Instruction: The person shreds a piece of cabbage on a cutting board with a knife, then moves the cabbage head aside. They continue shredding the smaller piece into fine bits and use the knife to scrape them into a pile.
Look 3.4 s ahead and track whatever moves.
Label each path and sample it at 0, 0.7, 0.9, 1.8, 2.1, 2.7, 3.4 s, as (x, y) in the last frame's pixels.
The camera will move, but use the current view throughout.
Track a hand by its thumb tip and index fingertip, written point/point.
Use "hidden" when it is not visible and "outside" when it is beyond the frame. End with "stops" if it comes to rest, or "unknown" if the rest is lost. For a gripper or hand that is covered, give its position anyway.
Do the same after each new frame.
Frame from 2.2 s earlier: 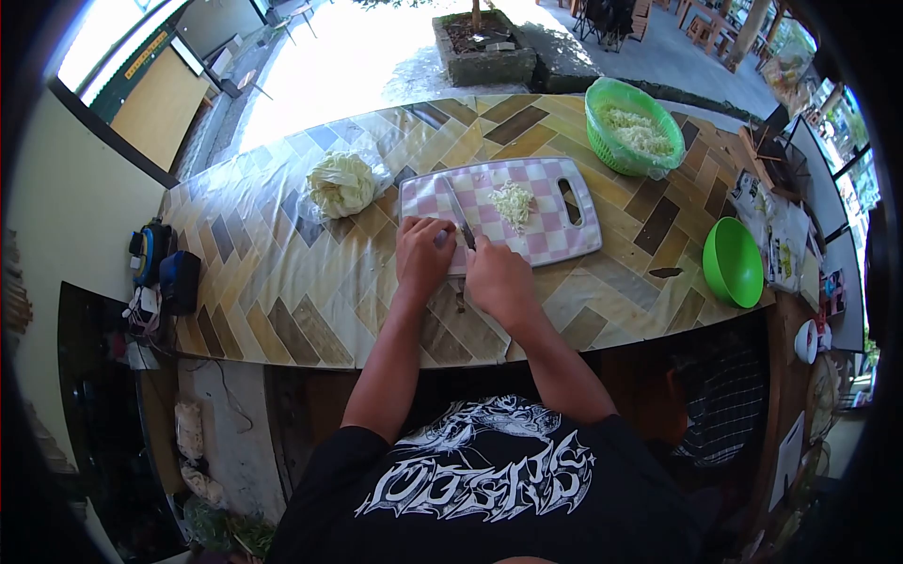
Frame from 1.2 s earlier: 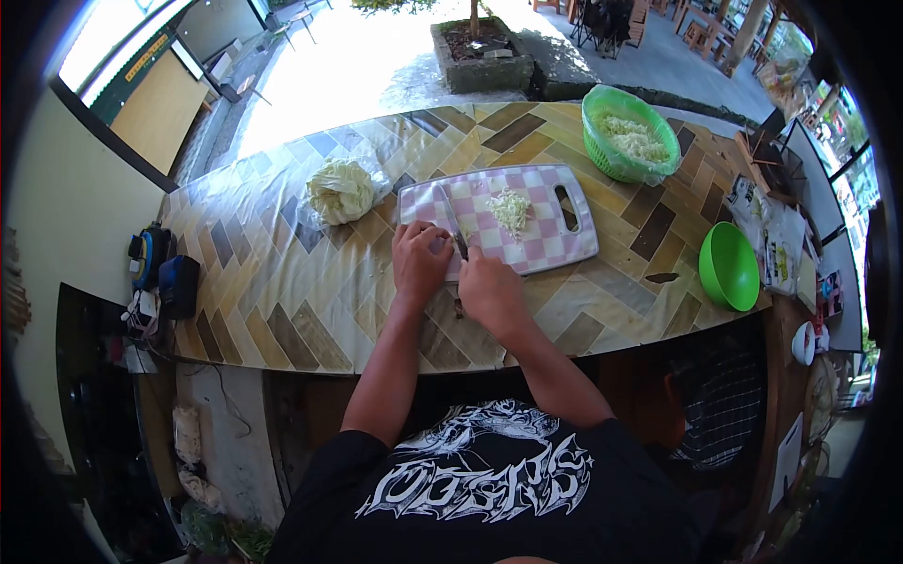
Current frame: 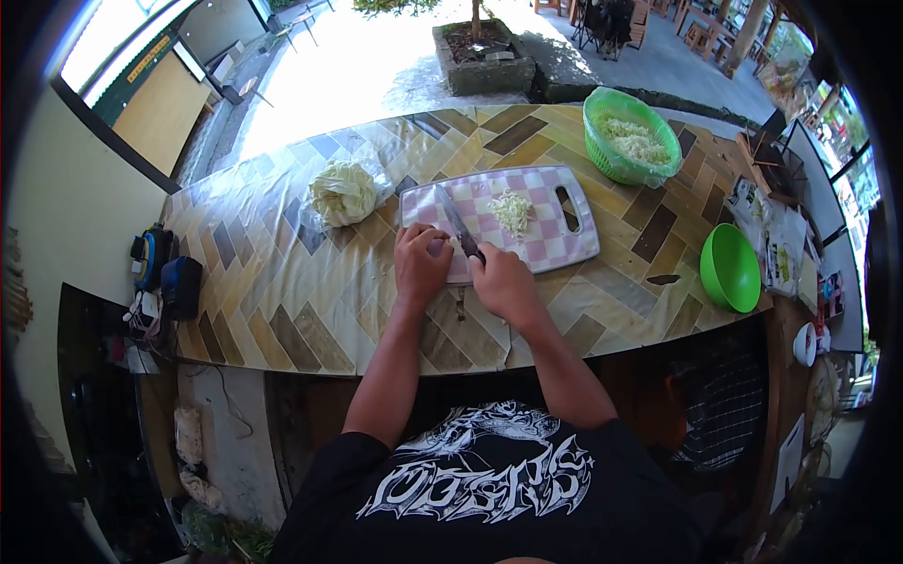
kitchen knife: (464, 238) (505, 253) (506, 255) (497, 251) (518, 259) (561, 264) (511, 258)
small cabbage piece: (442, 245) (456, 237) (462, 234) (460, 239) (458, 235) (466, 236) (488, 224)
left hand: (445, 243)/(443, 235) (475, 247)/(481, 216) (467, 239)/(459, 204) (489, 255)/(494, 240) (480, 245)/(482, 231) (456, 234)/(456, 217) (420, 256)/(404, 226)
right hand: (474, 258)/(483, 259) (516, 278)/(504, 269) (528, 285)/(517, 254) (533, 291)/(523, 260) (561, 293)/(545, 266) (577, 292)/(576, 264) (535, 293)/(534, 267)

